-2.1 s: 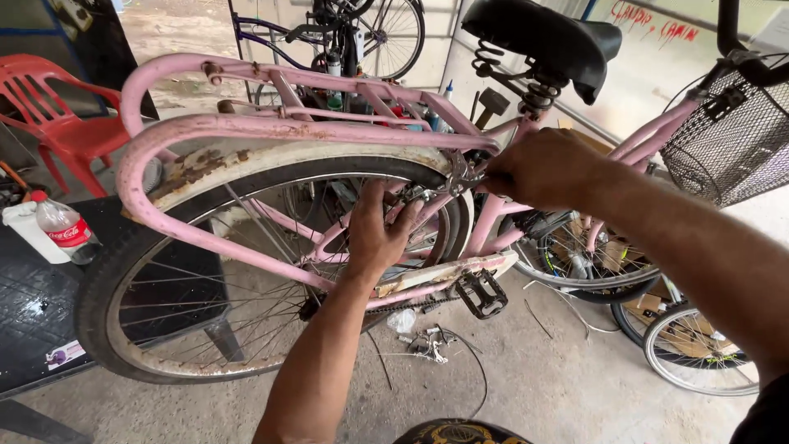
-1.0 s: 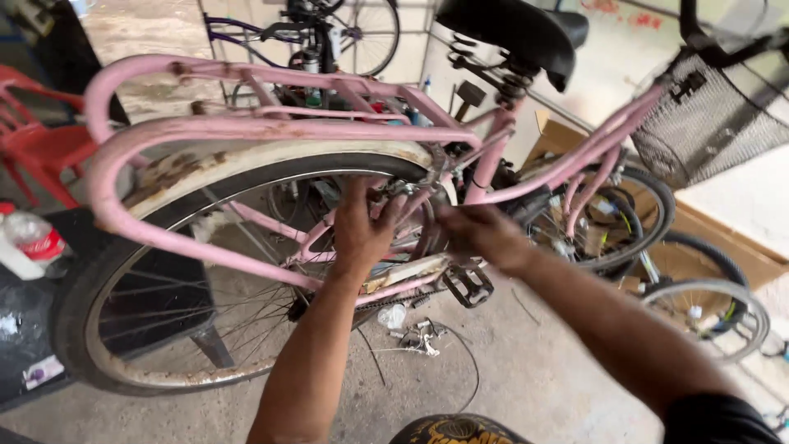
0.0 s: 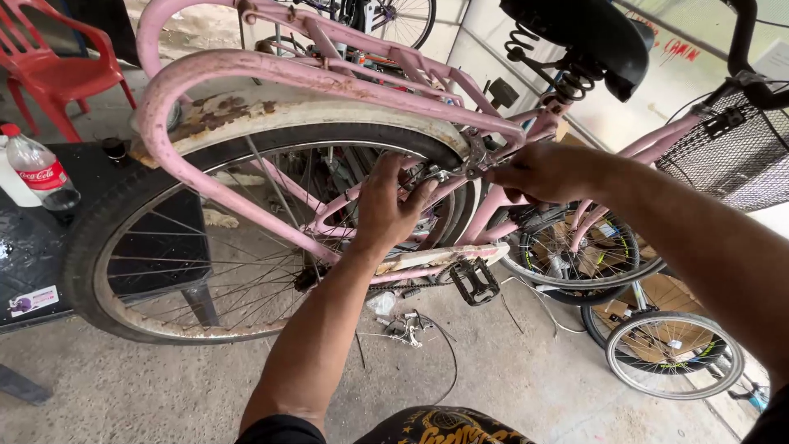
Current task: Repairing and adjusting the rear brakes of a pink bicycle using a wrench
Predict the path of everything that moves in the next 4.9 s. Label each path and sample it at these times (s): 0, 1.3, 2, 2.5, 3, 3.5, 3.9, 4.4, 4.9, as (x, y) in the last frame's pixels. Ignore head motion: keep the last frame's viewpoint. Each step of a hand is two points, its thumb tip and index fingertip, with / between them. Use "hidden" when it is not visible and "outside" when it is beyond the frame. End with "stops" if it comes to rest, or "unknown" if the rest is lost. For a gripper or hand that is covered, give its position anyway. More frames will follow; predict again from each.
small silver wrench: (476, 174) (455, 229) (486, 170) (482, 175) (481, 176) (479, 190) (469, 187) (462, 203) (484, 178)
right hand: (490, 177)/(518, 205) (449, 221)/(430, 245) (497, 177)/(529, 184) (493, 178)/(525, 199) (492, 175)/(522, 207) (484, 195)/(474, 225) (465, 196)/(430, 215) (462, 213)/(425, 235) (489, 182)/(502, 235)

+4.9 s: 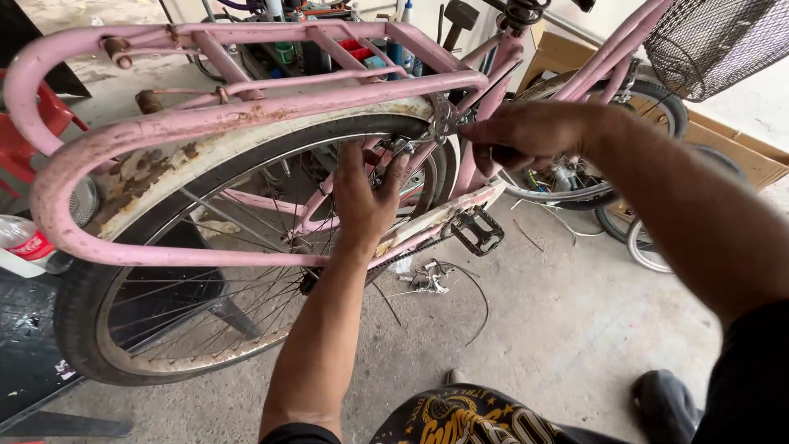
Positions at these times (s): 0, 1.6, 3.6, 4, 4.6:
small silver wrench: (456, 128) (463, 128) (569, 288) (578, 294) (611, 297)
right hand: (463, 132)/(490, 184) (465, 141)/(485, 148) (572, 294)/(573, 309) (582, 299)/(572, 309) (619, 303)/(602, 308)

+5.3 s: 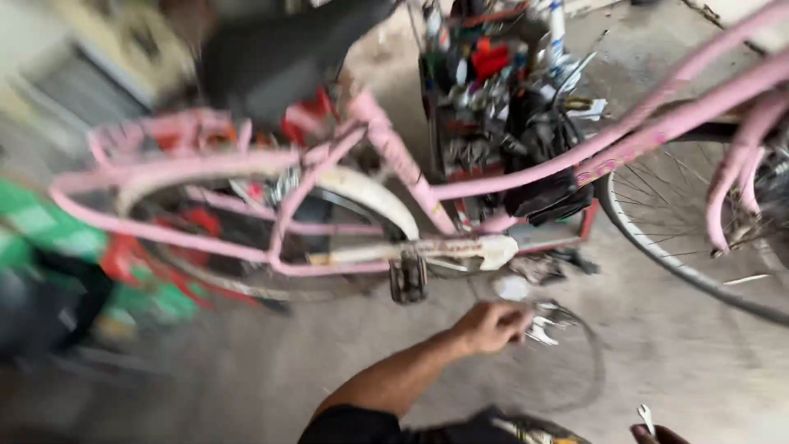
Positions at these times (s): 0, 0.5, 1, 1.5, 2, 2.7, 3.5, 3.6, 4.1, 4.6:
small silver wrench: (678, 415) (737, 412) outside outside outside outside (736, 155) (747, 155) outside outside
left hand: (528, 320)/(524, 330) (550, 334)/(545, 349) outside/(780, 415) outside outside outside (760, 153)/(757, 161) (749, 164)/(740, 171) outside outside

